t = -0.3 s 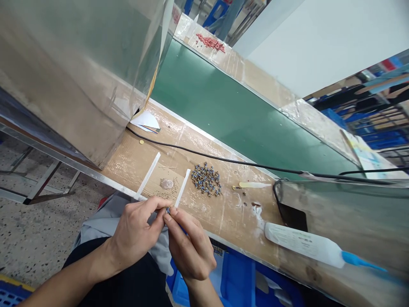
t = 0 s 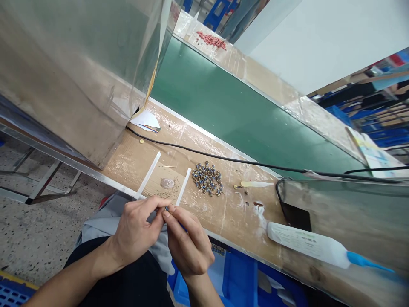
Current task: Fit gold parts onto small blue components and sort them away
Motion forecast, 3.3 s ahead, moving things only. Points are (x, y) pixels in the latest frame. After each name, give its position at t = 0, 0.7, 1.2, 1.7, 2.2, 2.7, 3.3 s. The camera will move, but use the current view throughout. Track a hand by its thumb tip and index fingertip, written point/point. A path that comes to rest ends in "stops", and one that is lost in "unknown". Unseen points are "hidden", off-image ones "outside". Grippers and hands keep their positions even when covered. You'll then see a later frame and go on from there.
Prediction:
small blue and metal component: (166, 209) (173, 221) (178, 224) (187, 226) (227, 250) (246, 261) hidden
small gold disc: hidden (173, 211) (176, 215) (186, 217) (198, 232) hidden hidden
left hand: (161, 207)/(172, 207) (167, 212)/(174, 215) (169, 215)/(174, 222) (177, 218)/(178, 222) (205, 235)/(193, 224) (193, 245)/(184, 232) (202, 254)/(190, 243)
right hand: (168, 219)/(165, 215) (180, 230)/(181, 226) (181, 216)/(181, 216) (193, 219)/(193, 220) (205, 236)/(200, 230) (247, 253)/(242, 253) (228, 241)/(231, 243)

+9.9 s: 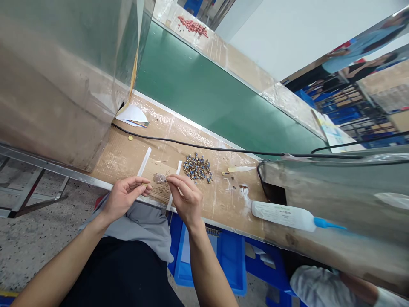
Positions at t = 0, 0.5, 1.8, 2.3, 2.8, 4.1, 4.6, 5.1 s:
small blue and metal component: (164, 179) (170, 177) (162, 176) (169, 191) (165, 195) (165, 199) (167, 202) (168, 209)
small gold disc: hidden hidden (144, 181) (153, 190) (157, 195) (163, 198) (165, 201) (168, 204)
left hand: (147, 185)/(149, 183) (148, 185)/(150, 183) (146, 182)/(147, 177) (156, 193)/(155, 185) (160, 199)/(161, 190) (163, 202)/(165, 196) (163, 204)/(169, 197) (164, 206)/(172, 202)
right hand: (171, 182)/(165, 180) (176, 179)/(171, 177) (170, 175)/(162, 172) (175, 191)/(173, 190) (170, 197)/(169, 196) (171, 203)/(170, 201) (174, 209)/(172, 206) (170, 215)/(172, 218)

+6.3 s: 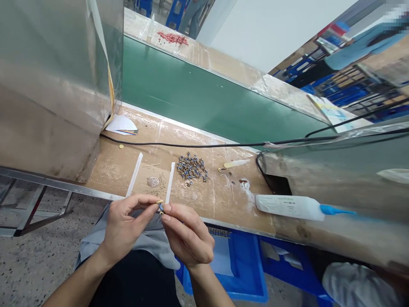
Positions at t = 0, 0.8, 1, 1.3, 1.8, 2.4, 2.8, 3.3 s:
small blue and metal component: (160, 209) (180, 219) (184, 216) (176, 211) hidden hidden hidden hidden
small gold disc: (160, 203) (179, 211) (183, 209) (176, 205) (200, 225) hidden hidden hidden
left hand: (156, 204)/(160, 202) (171, 212)/(177, 214) (175, 209)/(178, 211) (174, 206)/(165, 199) (203, 229)/(194, 220) (198, 243)/(188, 237) (196, 247)/(186, 240) (196, 248)/(186, 241)
right hand: (165, 221)/(165, 219) (183, 212)/(184, 213) (188, 210)/(189, 212) (189, 208)/(184, 208) (206, 228)/(205, 221) (233, 228)/(237, 229) (227, 227)/(233, 228) (229, 230)/(235, 231)

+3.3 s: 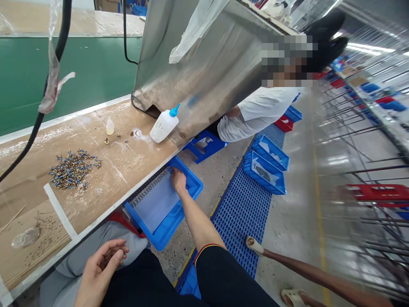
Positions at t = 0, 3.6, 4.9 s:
right hand: (168, 174)/(172, 170) (81, 205)/(78, 209) (35, 243)/(23, 252)

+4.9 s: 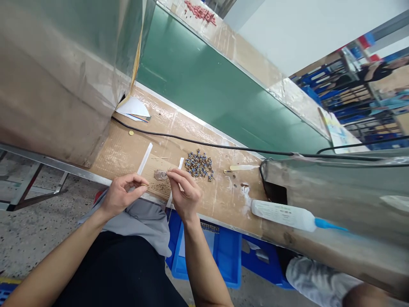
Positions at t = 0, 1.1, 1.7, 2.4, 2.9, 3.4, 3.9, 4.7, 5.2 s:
left hand: (146, 187)/(147, 186) (146, 183)/(146, 180) stops

